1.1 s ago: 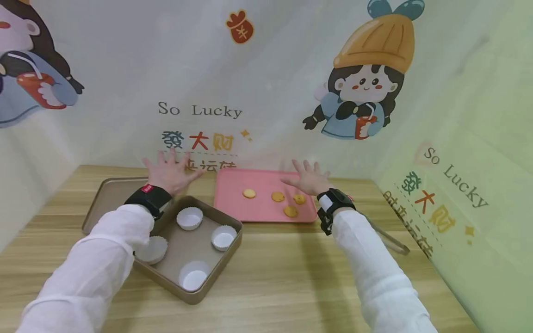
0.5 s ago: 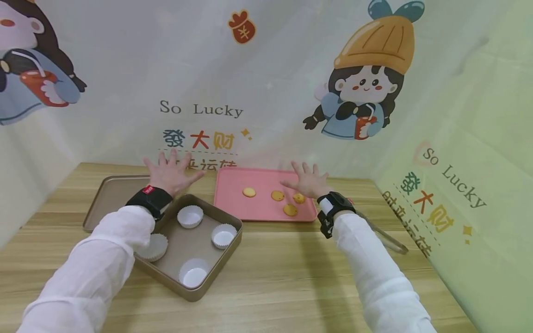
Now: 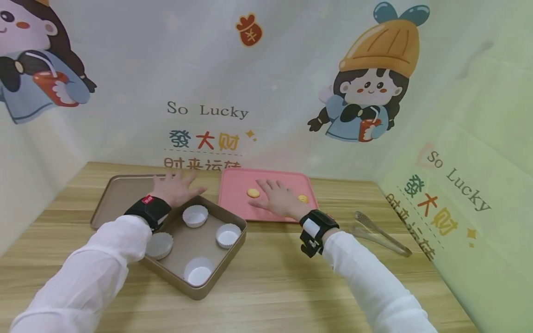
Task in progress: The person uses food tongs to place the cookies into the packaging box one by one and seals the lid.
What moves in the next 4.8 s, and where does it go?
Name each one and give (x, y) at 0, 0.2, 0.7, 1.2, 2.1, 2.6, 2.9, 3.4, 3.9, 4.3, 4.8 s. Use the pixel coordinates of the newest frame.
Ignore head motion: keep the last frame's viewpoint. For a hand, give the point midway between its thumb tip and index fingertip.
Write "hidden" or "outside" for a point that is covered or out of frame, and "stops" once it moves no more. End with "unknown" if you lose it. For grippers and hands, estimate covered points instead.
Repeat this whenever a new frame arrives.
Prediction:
square metal tin box: (194, 247) (194, 247) (195, 248) (218, 253) (257, 252) stops
metal food tongs: (380, 235) (380, 235) (380, 235) (380, 235) (380, 235) (380, 235) (380, 235) (380, 235) (380, 230) (365, 205) (326, 205)
left hand: (199, 179) (198, 187) (190, 196) (201, 207) (223, 212) (225, 224) (226, 234) stops
right hand: (250, 189) (236, 203) (240, 219) (256, 217) (277, 212) (281, 212) (285, 207) (357, 216) (366, 231) (352, 211) (316, 208)

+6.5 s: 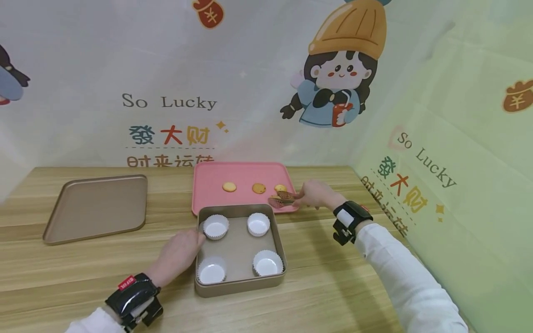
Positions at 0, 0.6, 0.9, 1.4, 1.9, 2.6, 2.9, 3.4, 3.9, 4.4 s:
metal food tongs: (293, 198) (293, 195) (283, 182) (234, 216) (229, 219) (252, 185) (275, 186) (274, 187) (273, 187) (274, 181)
golden brown cookie: (276, 199) (278, 193) (264, 178) (215, 217) (214, 223) (215, 231) stops
right hand: (287, 201) (288, 199) (279, 189) (247, 218) (240, 219) (256, 194) (272, 188) (271, 188) (270, 190) (271, 186)

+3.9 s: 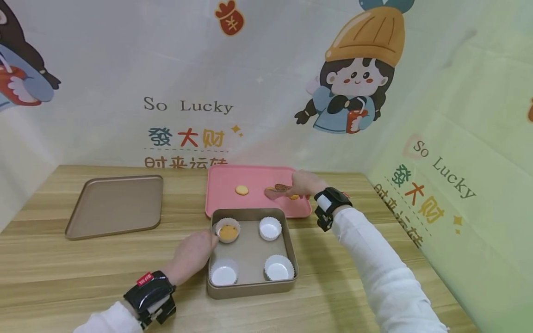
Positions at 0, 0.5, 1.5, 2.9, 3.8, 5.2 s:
metal food tongs: (287, 191) (289, 186) (285, 224) (309, 193) (310, 195) (250, 259)
golden brown cookie: (272, 191) (270, 184) (271, 223) (265, 233) stops
yellow swirled cookie: (294, 196) (294, 196) (294, 196) (294, 196) (295, 192) (224, 268)
right hand: (283, 194) (284, 190) (290, 219) (303, 195) (303, 198) (260, 254)

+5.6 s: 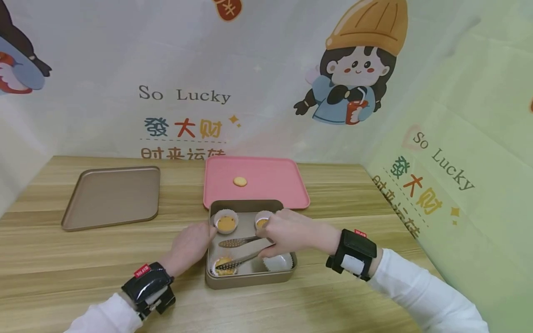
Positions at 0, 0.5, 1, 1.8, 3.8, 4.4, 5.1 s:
metal food tongs: (250, 250) (265, 181) (258, 181) (264, 176) (334, 178) (327, 190) (325, 194)
pale round cookie: (240, 181) (240, 181) (240, 181) (247, 174) (275, 264) stops
right hand: (260, 242) (266, 186) (255, 184) (265, 181) (314, 174) (318, 193) (316, 202)

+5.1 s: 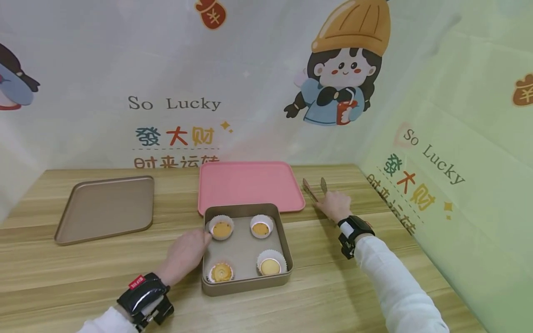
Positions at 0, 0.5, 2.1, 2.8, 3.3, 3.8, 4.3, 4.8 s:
square metal tin lid: (107, 208) (107, 208) hidden hidden (205, 184) (236, 186) (242, 190) (243, 191)
right hand: (311, 203) (304, 194) (276, 222) (275, 221) (275, 221) (274, 218) (275, 189) (278, 192)

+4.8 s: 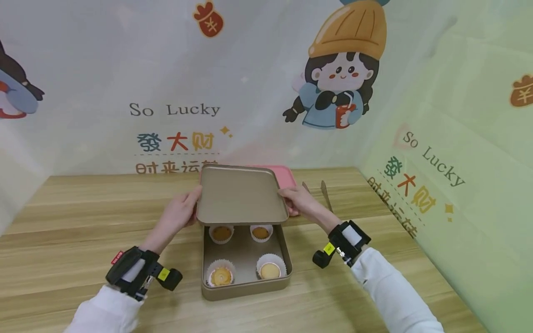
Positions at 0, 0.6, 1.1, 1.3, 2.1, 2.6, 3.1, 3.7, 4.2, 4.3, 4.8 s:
square metal tin lid: (242, 194) (239, 191) (244, 188) (243, 194) (243, 200) (246, 225) (244, 241) stops
left hand: (198, 200) (199, 193) (201, 184) (208, 192) (207, 202) (207, 225) (206, 236) (208, 238) (206, 230) stops
right hand: (276, 196) (275, 191) (276, 179) (270, 183) (269, 189) (271, 207) (268, 221) stops

